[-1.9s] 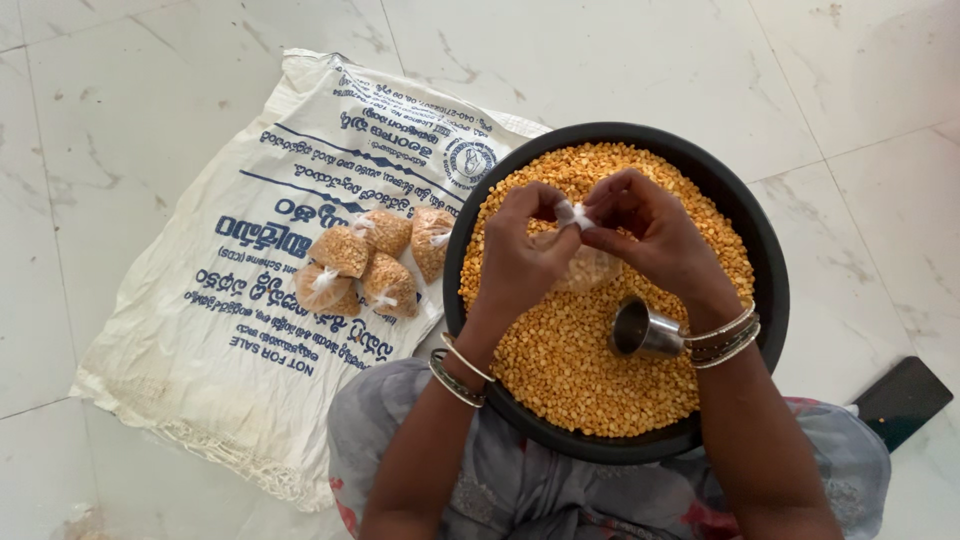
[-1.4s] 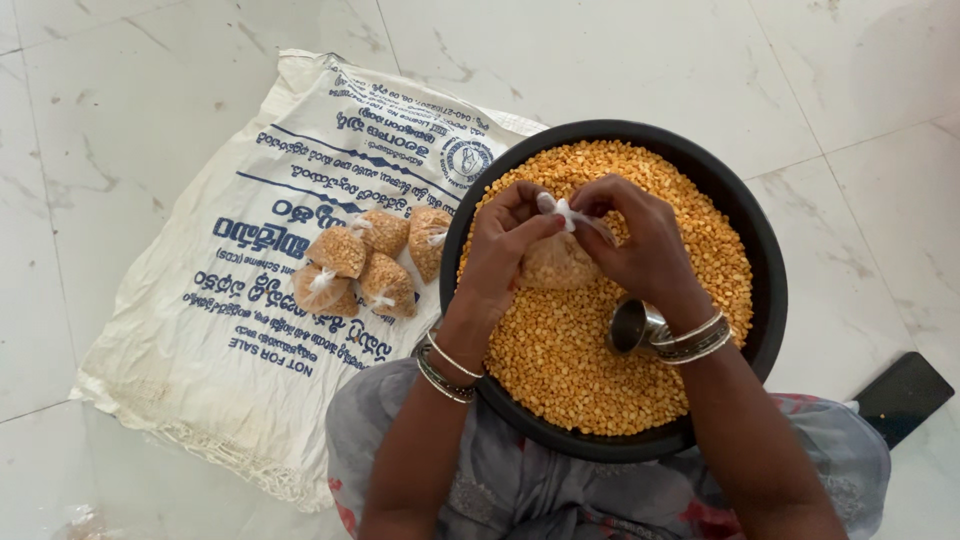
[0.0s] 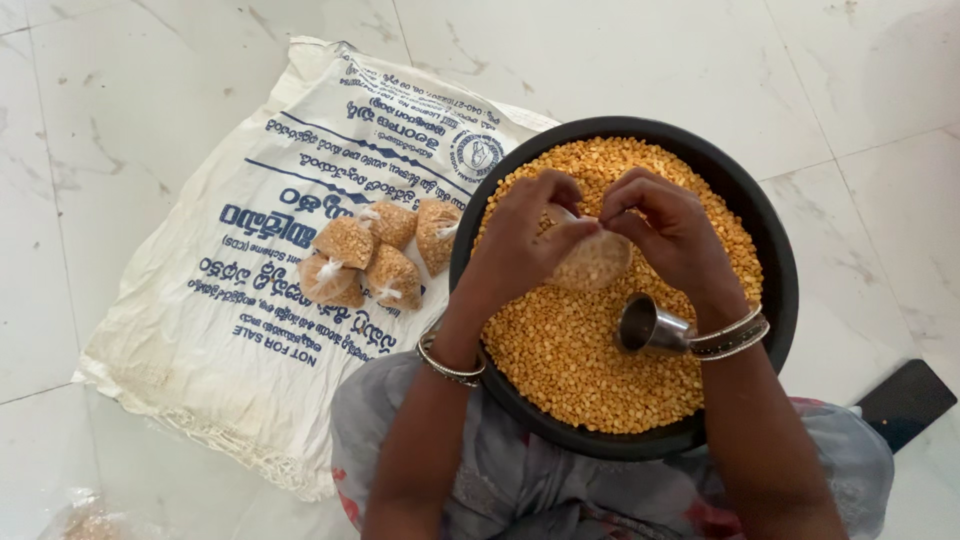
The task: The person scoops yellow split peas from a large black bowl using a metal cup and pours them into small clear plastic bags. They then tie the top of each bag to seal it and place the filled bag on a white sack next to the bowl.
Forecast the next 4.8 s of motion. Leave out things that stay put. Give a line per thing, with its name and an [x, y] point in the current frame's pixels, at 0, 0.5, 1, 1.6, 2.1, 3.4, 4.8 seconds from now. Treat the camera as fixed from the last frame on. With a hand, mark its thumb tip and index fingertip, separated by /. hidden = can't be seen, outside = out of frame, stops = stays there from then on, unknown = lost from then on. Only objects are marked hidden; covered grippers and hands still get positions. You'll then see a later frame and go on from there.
small clear plastic bag of split peas: [588, 255] [626, 243] [434, 175] [401, 208] [415, 183] [407, 182] [407, 182]
left hand: [594, 228]/[574, 199] [605, 240]/[612, 226] [406, 171]/[386, 165] [389, 184]/[389, 178] [394, 177]/[387, 168] [502, 180]/[498, 159] [503, 180]/[495, 159]
right hand: [602, 223]/[608, 220] [654, 190]/[630, 179] [635, 209]/[618, 172] [619, 214]/[608, 191] [623, 209]/[614, 187] [733, 313]/[729, 312] [750, 287]/[737, 288]

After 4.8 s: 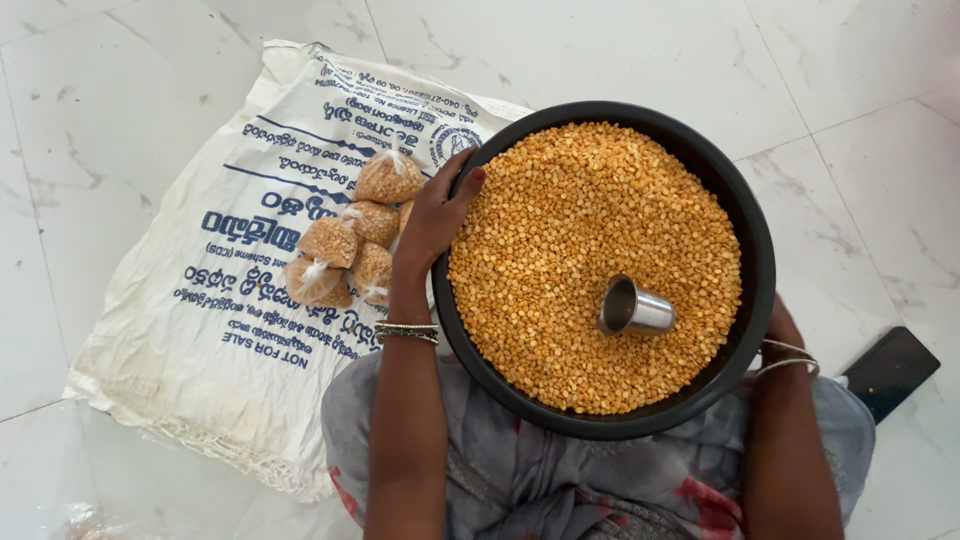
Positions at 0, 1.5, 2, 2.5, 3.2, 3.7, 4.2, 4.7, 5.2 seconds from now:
small clear plastic bag: hidden [614, 169] [595, 187] [590, 139] [554, 143] [560, 143] [533, 149] [544, 192] [493, 169]
left hand: [483, 168]/[475, 148] [588, 246]/[565, 153] [544, 196]/[546, 185] [528, 170]/[521, 154] [570, 189]/[552, 156] [527, 177]/[521, 146] [561, 190]/[557, 176] [503, 164]/[532, 184] [440, 150]/[476, 153]
right hand: [736, 264]/[724, 266] [678, 133]/[700, 133] [654, 146]/[671, 134] [608, 181]/[632, 156] [571, 210]/[569, 182] [601, 181]/[610, 173] [598, 176]/[605, 161] [618, 177]/[612, 160] [649, 296]/[621, 265]

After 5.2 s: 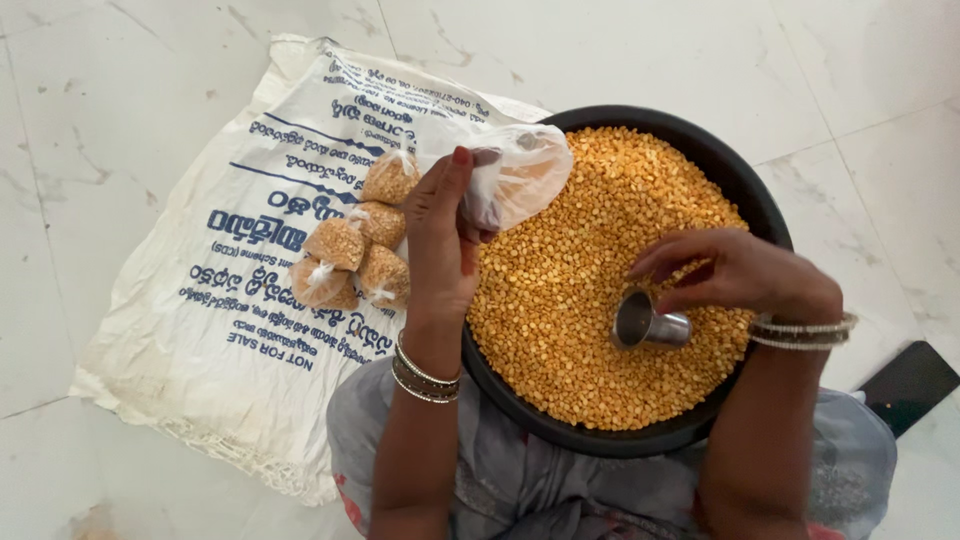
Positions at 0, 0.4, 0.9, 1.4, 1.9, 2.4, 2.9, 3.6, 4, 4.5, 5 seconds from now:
small clear plastic bag: [510, 174] [525, 173] [533, 177] [590, 211] [609, 238] [606, 237] [607, 250] stops
small metal cup: [651, 322] [630, 330] [612, 299] [632, 324] [678, 319] [666, 286] [669, 270] [721, 266] [648, 344] [631, 312] [650, 337]
left hand: [456, 154]/[493, 158] [476, 158]/[509, 153] [497, 164]/[527, 160] [555, 192]/[585, 196] [583, 211]/[607, 218] [600, 223]/[615, 237] [598, 223]/[609, 234] [583, 215]/[590, 227] [580, 215]/[588, 225] [580, 212]/[589, 224] [580, 216]/[583, 230]
right hand: [665, 306]/[637, 273] [614, 342]/[623, 304] [608, 322]/[612, 306] [647, 353]/[650, 332] [659, 358]/[730, 274] [659, 323]/[680, 254] [651, 307]/[676, 229] [705, 301]/[744, 205] [624, 359]/[649, 327] [632, 330]/[642, 313] [662, 370]/[665, 347]

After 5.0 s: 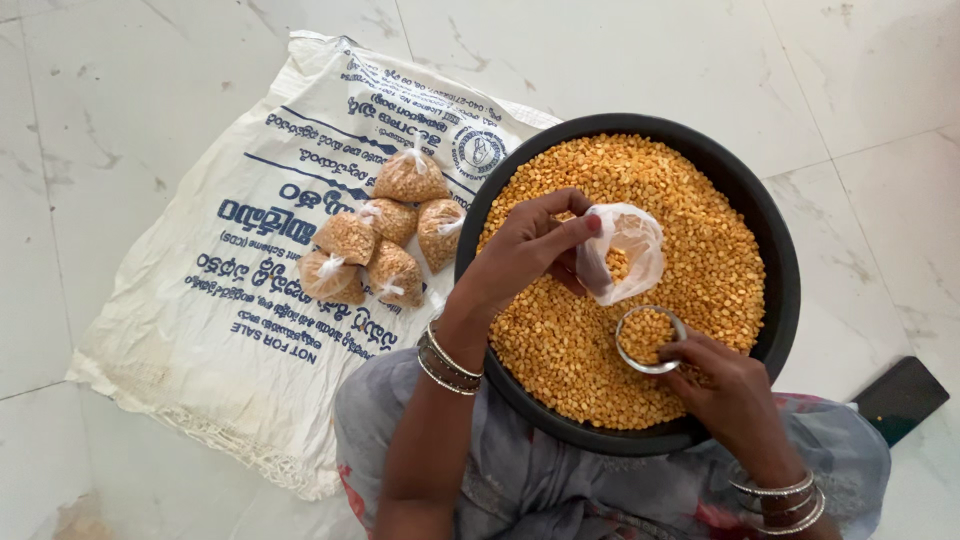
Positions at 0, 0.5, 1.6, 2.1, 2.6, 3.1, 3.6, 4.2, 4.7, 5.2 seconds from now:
small clear plastic bag: [619, 252] [607, 254] [602, 250] [584, 233] [581, 238] [597, 245] [600, 244] [600, 232] [605, 263] [617, 282]
small metal cup: [651, 339] [676, 281] [653, 336] stops
left hand: [592, 216]/[593, 230] [591, 220]/[592, 226] [585, 226]/[578, 204] [557, 211]/[575, 185] [560, 203]/[553, 196] [561, 200]/[560, 235] [578, 186]/[589, 186] [640, 260]/[627, 226] [641, 277]/[631, 252] [613, 260]/[610, 245]
right hand: [661, 373]/[665, 349] [653, 322]/[724, 241] [636, 343]/[645, 259] [617, 226]/[636, 214] [606, 258]/[613, 234] [646, 214]/[658, 212] [627, 263]/[633, 252] [632, 246]/[646, 236] [637, 247]/[641, 242] [633, 244]/[635, 242]

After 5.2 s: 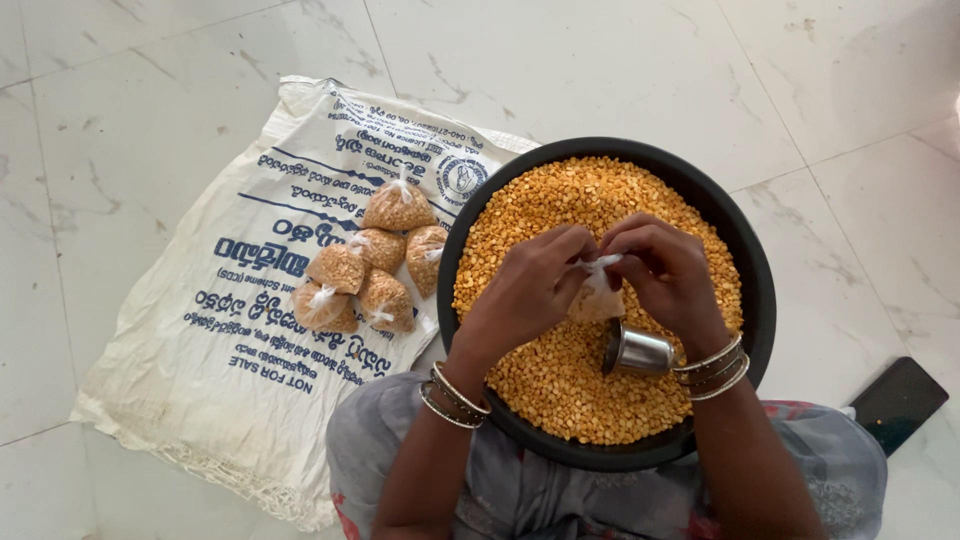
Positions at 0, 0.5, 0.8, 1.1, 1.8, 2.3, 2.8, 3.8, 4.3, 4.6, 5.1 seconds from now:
small clear plastic bag: [595, 293] [601, 284] [598, 284] [594, 283] [575, 273] [575, 274] [575, 275] [576, 274] [584, 273] [594, 270] [599, 267]
left hand: [590, 271]/[585, 257] [608, 258]/[601, 244] [603, 253]/[599, 245] [593, 253]/[582, 240] [575, 236]/[569, 232] [570, 231]/[566, 230] [569, 231]/[567, 232] [560, 226]/[549, 229] [574, 227]/[562, 223] [601, 268]/[584, 222] [598, 247]/[606, 227]
right hand: [610, 255]/[611, 254] [617, 232]/[613, 223] [602, 244]/[599, 234] [600, 257]/[593, 250] [584, 256]/[596, 241] [582, 264]/[589, 244] [580, 265]/[588, 242] [586, 275]/[589, 265] [593, 242]/[598, 237] [604, 238]/[606, 230] [613, 235]/[601, 200]

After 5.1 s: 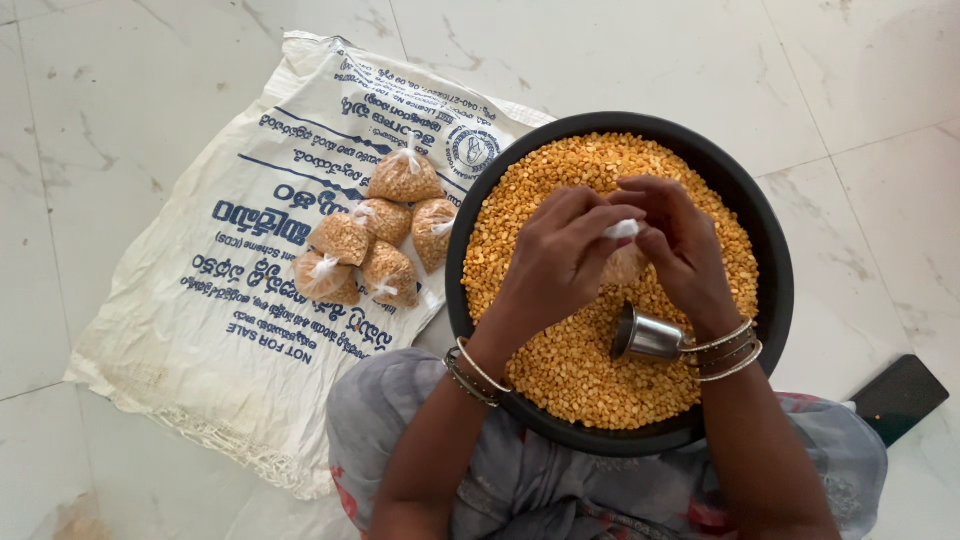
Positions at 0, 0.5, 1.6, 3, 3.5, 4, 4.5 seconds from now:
small clear plastic bag: [621, 255] [414, 203] [408, 220] stops
empty clear plastic bag: hidden hidden hidden hidden hidden [910, 275] [669, 155]
left hand: [623, 235]/[634, 214] [402, 187]/[394, 175] [506, 203]/[485, 160] [490, 219]/[487, 189] [487, 225]/[480, 201] [476, 233]/[471, 210] [578, 224]/[571, 201]
right hand: [639, 223]/[627, 184] [624, 223]/[615, 209] [760, 188]/[740, 198] [723, 372]/[720, 368] [765, 339]/[762, 327] outside [694, 231]/[715, 227]

